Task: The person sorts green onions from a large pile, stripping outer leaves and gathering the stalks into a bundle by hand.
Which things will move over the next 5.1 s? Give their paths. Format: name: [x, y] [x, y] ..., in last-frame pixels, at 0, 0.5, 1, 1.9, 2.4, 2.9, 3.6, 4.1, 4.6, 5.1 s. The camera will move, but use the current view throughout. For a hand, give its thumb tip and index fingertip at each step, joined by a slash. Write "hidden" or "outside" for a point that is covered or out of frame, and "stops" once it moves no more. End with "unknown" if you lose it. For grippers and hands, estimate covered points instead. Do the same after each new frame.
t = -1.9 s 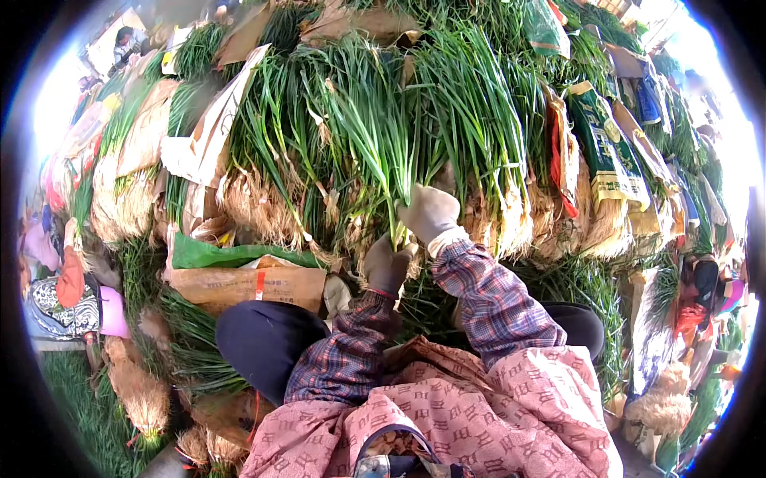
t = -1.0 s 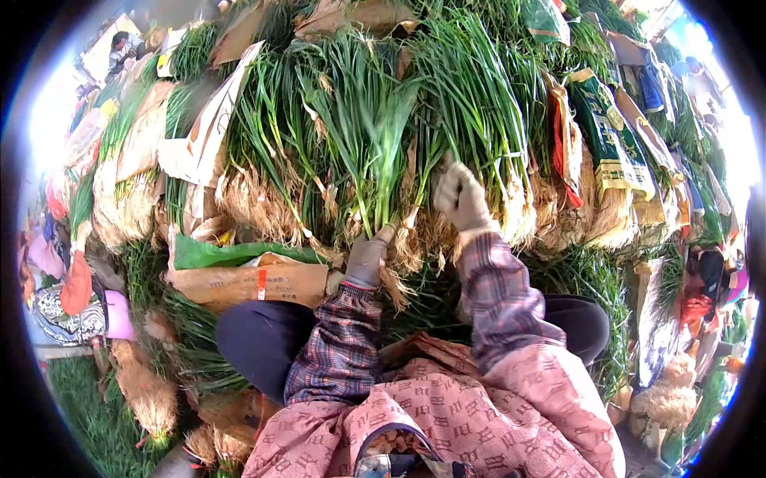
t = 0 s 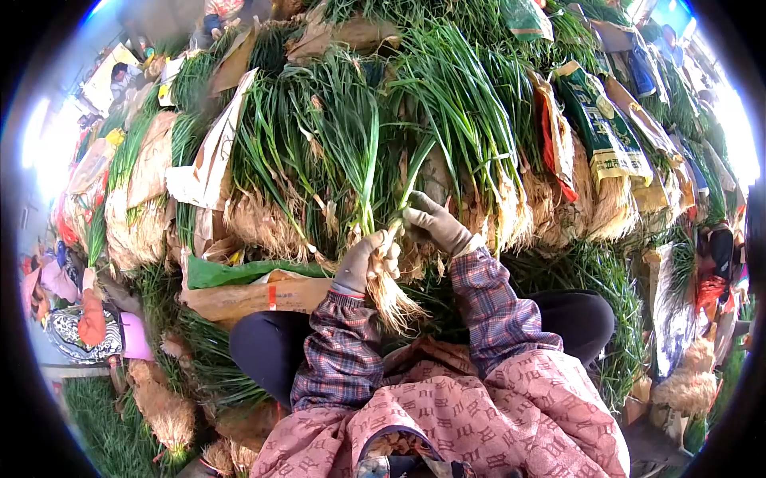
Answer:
bundle of green onions: [365, 203] [398, 213] [367, 204] [398, 223] [396, 208] [345, 178] [351, 191] [372, 201] [371, 206] [360, 203]
green onion stalk: [409, 185] [427, 204] [404, 200] hidden hidden hidden hidden hidden hidden hidden
green onion stalk: hidden hidden hidden hidden hidden hidden [455, 161] [415, 174] [401, 184] [381, 177]
left hand: [380, 231]/[398, 236] [412, 248]/[425, 253] [385, 250]/[394, 255] [430, 257]/[439, 264] [399, 235]/[421, 236] [378, 211]/[387, 208] [395, 224]/[401, 226] [416, 237]/[413, 237] [403, 238]/[408, 237] [391, 221]/[406, 217]
right hand: [406, 208]/[404, 193] [424, 220]/[415, 204] [458, 232]/[458, 219] [432, 203]/[438, 203] [449, 227]/[441, 202] [490, 182]/[509, 166] [460, 170]/[456, 176] [404, 189]/[431, 187] [461, 155]/[455, 161] [436, 176]/[427, 180]

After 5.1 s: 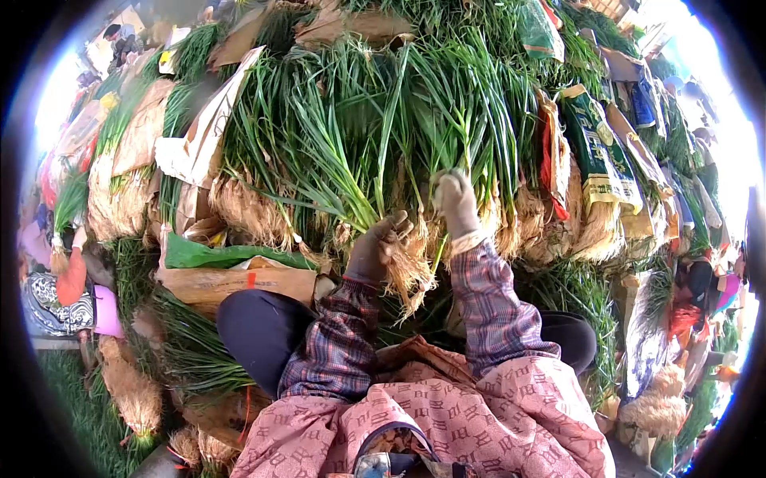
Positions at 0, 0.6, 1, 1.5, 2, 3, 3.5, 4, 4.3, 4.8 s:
bundle of green onions: [357, 197] [365, 197] [354, 203] [389, 219] [334, 198] [358, 202] [356, 197] [363, 209] [365, 213] [363, 217]
green onion stalk: hidden hidden hidden hidden hidden [400, 182] [394, 168] [424, 199] [433, 201] [418, 200]
left hand: [387, 219]/[402, 217] [386, 220]/[397, 230] [356, 229]/[361, 235] [406, 260]/[404, 264] [358, 233]/[375, 219] [390, 238]/[392, 252] [375, 232]/[387, 239] [389, 237]/[402, 246] [391, 245]/[403, 246] [394, 253]/[396, 264]
right hand: [437, 180]/[427, 182] [392, 187]/[398, 183] [396, 177]/[385, 186] [449, 228]/[441, 232] [537, 246]/[541, 253] [412, 202]/[412, 198] [380, 177]/[384, 152] [419, 189]/[409, 192] [424, 202]/[416, 207] [545, 189]/[545, 193]

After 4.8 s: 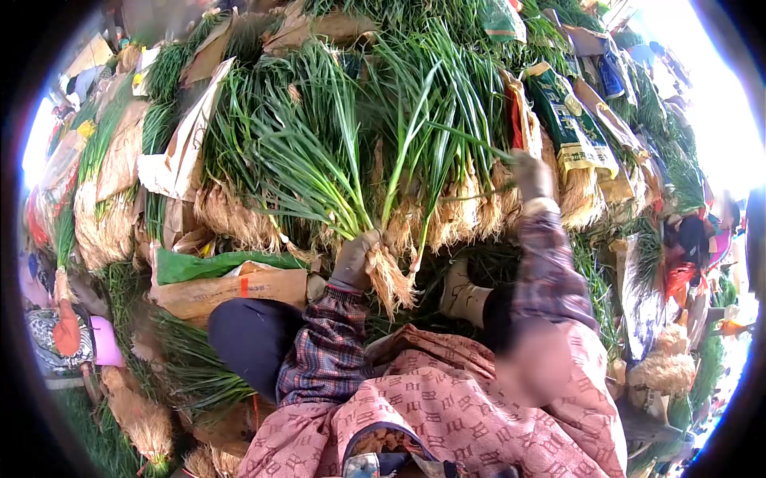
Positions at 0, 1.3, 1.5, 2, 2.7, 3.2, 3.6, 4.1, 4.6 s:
bundle of green onions: [345, 203] [375, 218] [361, 208] [328, 206] [342, 196] [345, 200] [344, 200] [339, 195] [340, 193]
green onion stalk: hidden [430, 181] [412, 162] [361, 161] hidden hidden hidden hidden hidden
green onion stalk: hidden hidden hidden hidden [426, 165] [426, 165] [426, 165] [428, 168] [372, 160]
long green onion leaf: [476, 141] [524, 169] stops
left hand: [378, 235]/[381, 245] [411, 247]/[417, 254] [403, 243]/[407, 245] [356, 233]/[366, 222] [362, 219]/[373, 224] [370, 232]/[376, 237] [364, 230]/[369, 220] [372, 228]/[378, 217] [352, 232]/[358, 233]
right hand: [517, 160]/[518, 164] [416, 217]/[419, 219] [397, 192]/[399, 189] [425, 145]/[413, 150] [372, 184]/[374, 178] [379, 195]/[387, 195] [388, 238]/[380, 234] [416, 181]/[437, 183] [386, 190]/[374, 169]

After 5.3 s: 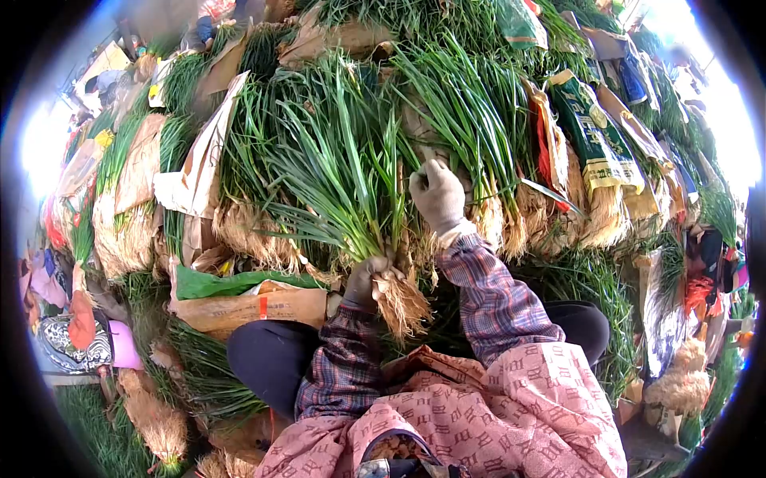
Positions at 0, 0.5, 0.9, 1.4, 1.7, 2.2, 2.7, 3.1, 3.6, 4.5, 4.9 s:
bundle of green onions: [359, 225] [359, 224] [358, 224] [355, 217] [354, 220] [341, 220] [347, 225] [364, 223] [373, 210] [348, 205] [344, 217]
left hand: [378, 263]/[383, 272] [382, 257]/[376, 274] [381, 259]/[380, 271] [383, 261]/[388, 252] [385, 262]/[391, 256] [378, 240]/[388, 233] [374, 245]/[387, 242] [394, 255]/[408, 252] [402, 245]/[418, 248] [382, 244]/[390, 228] [377, 247]/[385, 238]
right hand: [414, 181]/[415, 173] [406, 201]/[401, 186] [406, 204]/[398, 192] [404, 206]/[409, 196] [461, 191]/[467, 173] [464, 232]/[478, 227] [396, 208]/[409, 224] [420, 203]/[426, 207] [424, 217]/[428, 215] [483, 166]/[482, 166] [467, 203]/[473, 211]

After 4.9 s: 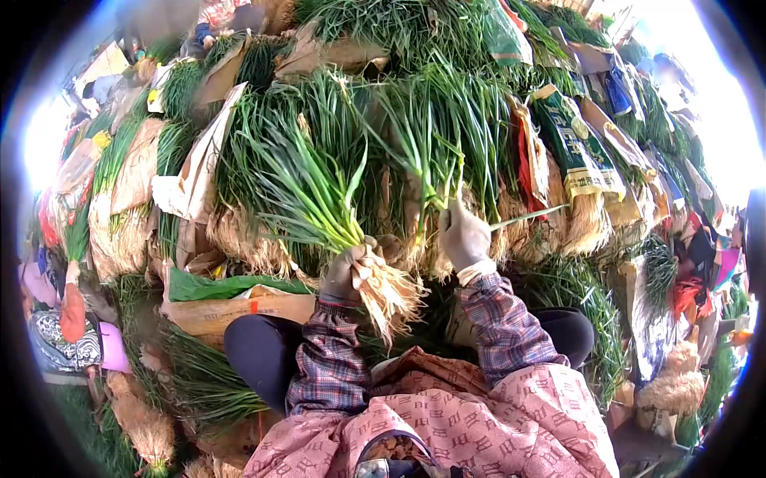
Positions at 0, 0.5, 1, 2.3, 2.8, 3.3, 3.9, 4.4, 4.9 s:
bundle of green onions: [334, 221] [339, 229] [338, 229] [349, 226] [350, 229] [342, 223] [367, 212] [358, 209] [358, 213]
green onion stalk: [427, 191] [383, 202] [378, 208] hidden hidden hidden hidden hidden hidden
left hand: [364, 249]/[372, 241] [362, 252]/[375, 253] [355, 258]/[371, 251] [373, 254]/[381, 256] [376, 263]/[385, 270] [366, 257]/[381, 247] [390, 246]/[396, 253] [373, 240]/[390, 229] [369, 242]/[381, 248]
right hand: [448, 208]/[454, 216] [389, 224]/[385, 221] [385, 230]/[388, 231] [385, 221]/[396, 205] [406, 195]/[401, 201] [426, 293]/[428, 289] [399, 208]/[407, 202] [421, 163]/[413, 171] [449, 155]/[464, 158]

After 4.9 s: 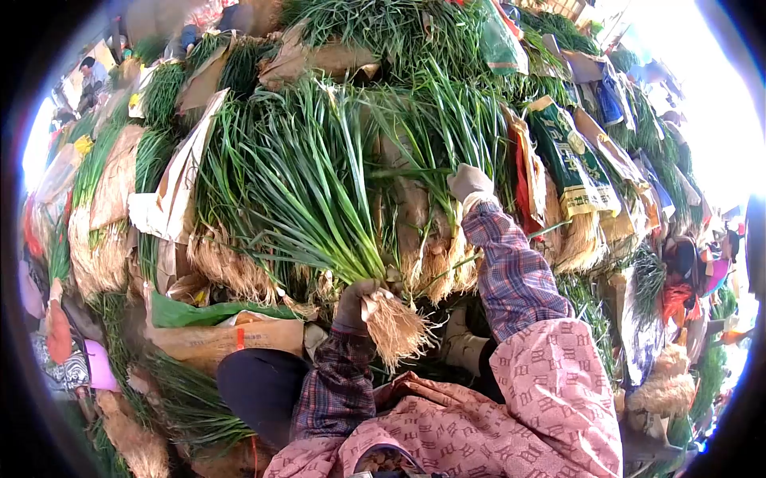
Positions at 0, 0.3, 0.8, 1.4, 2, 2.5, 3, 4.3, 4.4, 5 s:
bundle of green onions: [352, 249] [364, 246] [360, 263] [329, 252] [332, 277] [315, 277] [349, 250] [337, 269] [337, 271] [357, 245]
left hand: [364, 280]/[378, 287] [387, 284]/[399, 284] [396, 294]/[403, 289] [354, 293]/[379, 278] [327, 300]/[368, 284] [321, 316]/[351, 285] [370, 285]/[386, 280] [346, 309]/[364, 302] [346, 311]/[365, 300] [374, 280]/[378, 288]
right hand: [447, 177]/[462, 179] [403, 260]/[406, 255] [404, 257]/[395, 260] [429, 339]/[428, 330] [369, 252]/[344, 249] [409, 282]/[401, 281] [416, 228]/[423, 225] [398, 210]/[393, 221] [411, 199]/[409, 206] [395, 233]/[397, 229]

